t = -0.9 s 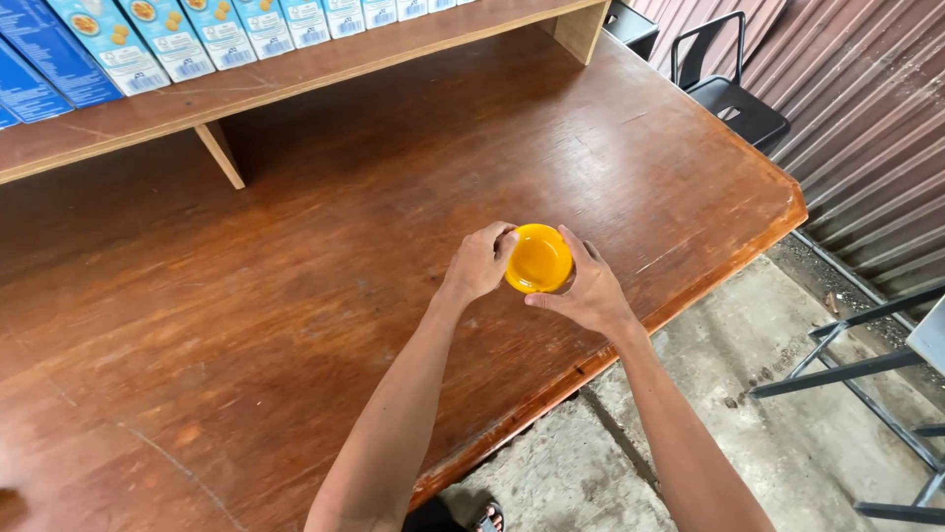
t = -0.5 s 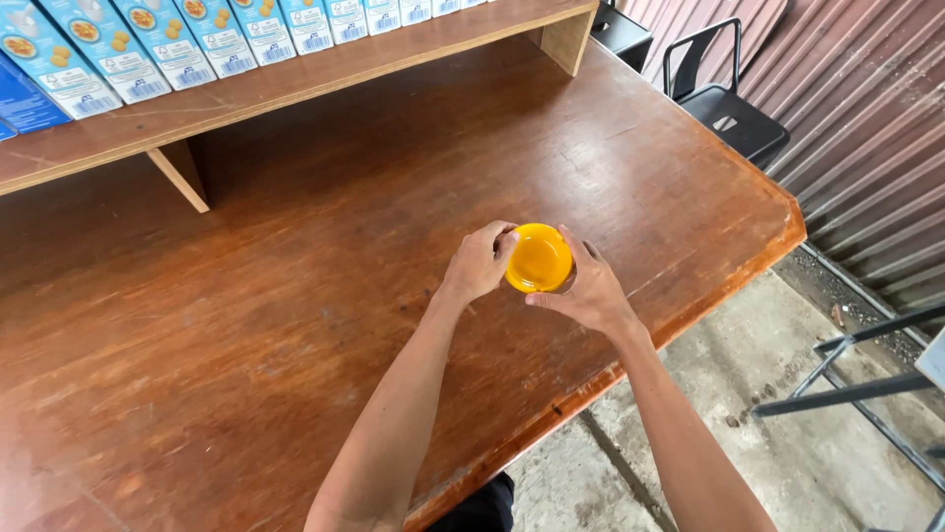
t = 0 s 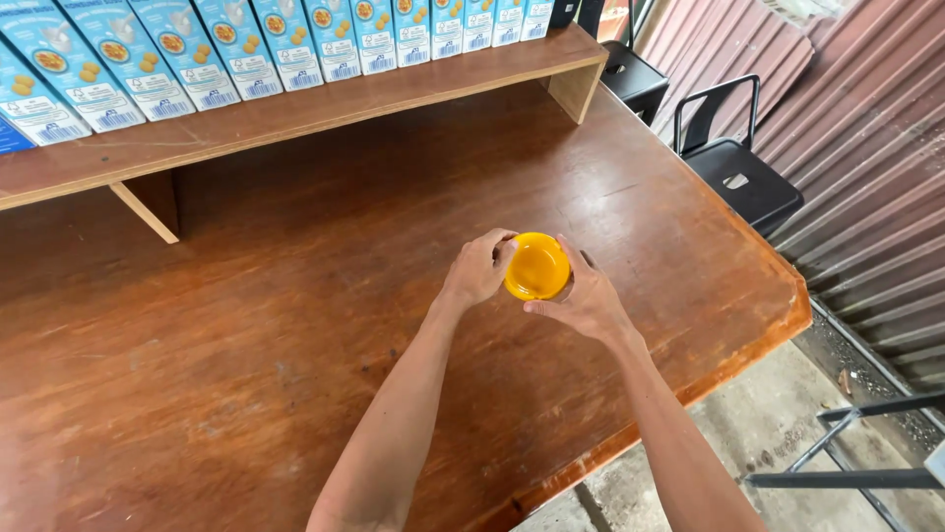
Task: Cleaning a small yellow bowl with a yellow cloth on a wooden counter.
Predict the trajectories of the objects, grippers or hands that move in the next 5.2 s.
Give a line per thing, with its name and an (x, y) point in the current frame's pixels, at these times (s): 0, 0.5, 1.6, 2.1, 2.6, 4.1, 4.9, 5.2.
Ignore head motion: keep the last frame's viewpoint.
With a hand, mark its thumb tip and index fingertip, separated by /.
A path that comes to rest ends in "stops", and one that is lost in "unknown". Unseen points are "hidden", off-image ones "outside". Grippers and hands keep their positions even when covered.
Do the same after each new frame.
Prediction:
small yellow bowl: (536, 266) (551, 234) (624, 185) (621, 169) (619, 144) (587, 107) stops
left hand: (516, 242)/(519, 233) (530, 215)/(532, 210) (614, 232)/(576, 170) (603, 213)/(573, 163) (603, 191)/(574, 143) (580, 141)/(551, 112) (580, 138)/(541, 110) (578, 139)/(540, 115)
right hand: (526, 310)/(560, 236) (541, 279)/(570, 208) (611, 231)/(613, 163) (611, 213)/(615, 154) (612, 191)/(615, 134) (583, 148)/(580, 109) (577, 147)/(578, 107) (580, 150)/(589, 109)

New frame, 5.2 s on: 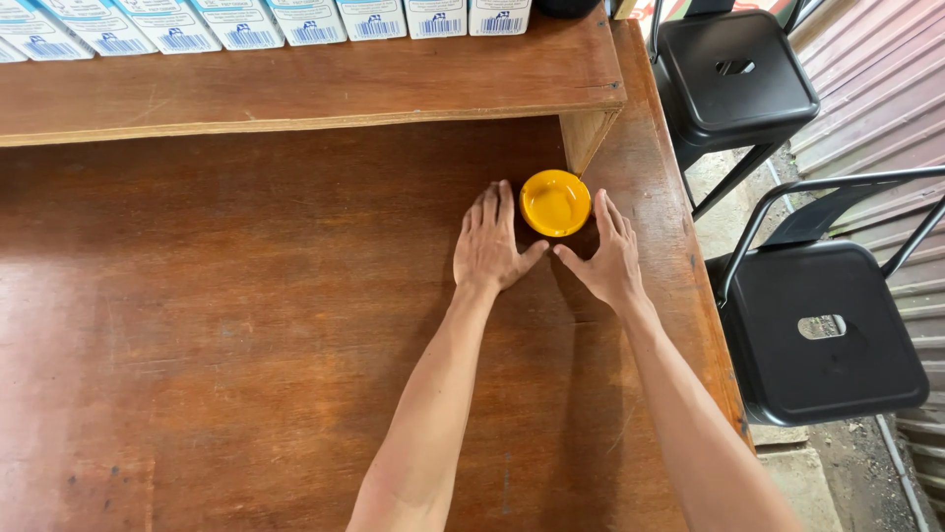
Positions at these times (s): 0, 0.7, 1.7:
left hand: (548, 243)/(508, 182) (523, 295)/(500, 249) (415, 269)/(389, 201)
right hand: (556, 252)/(602, 192) (569, 289)/(587, 253) (536, 276)/(557, 210)

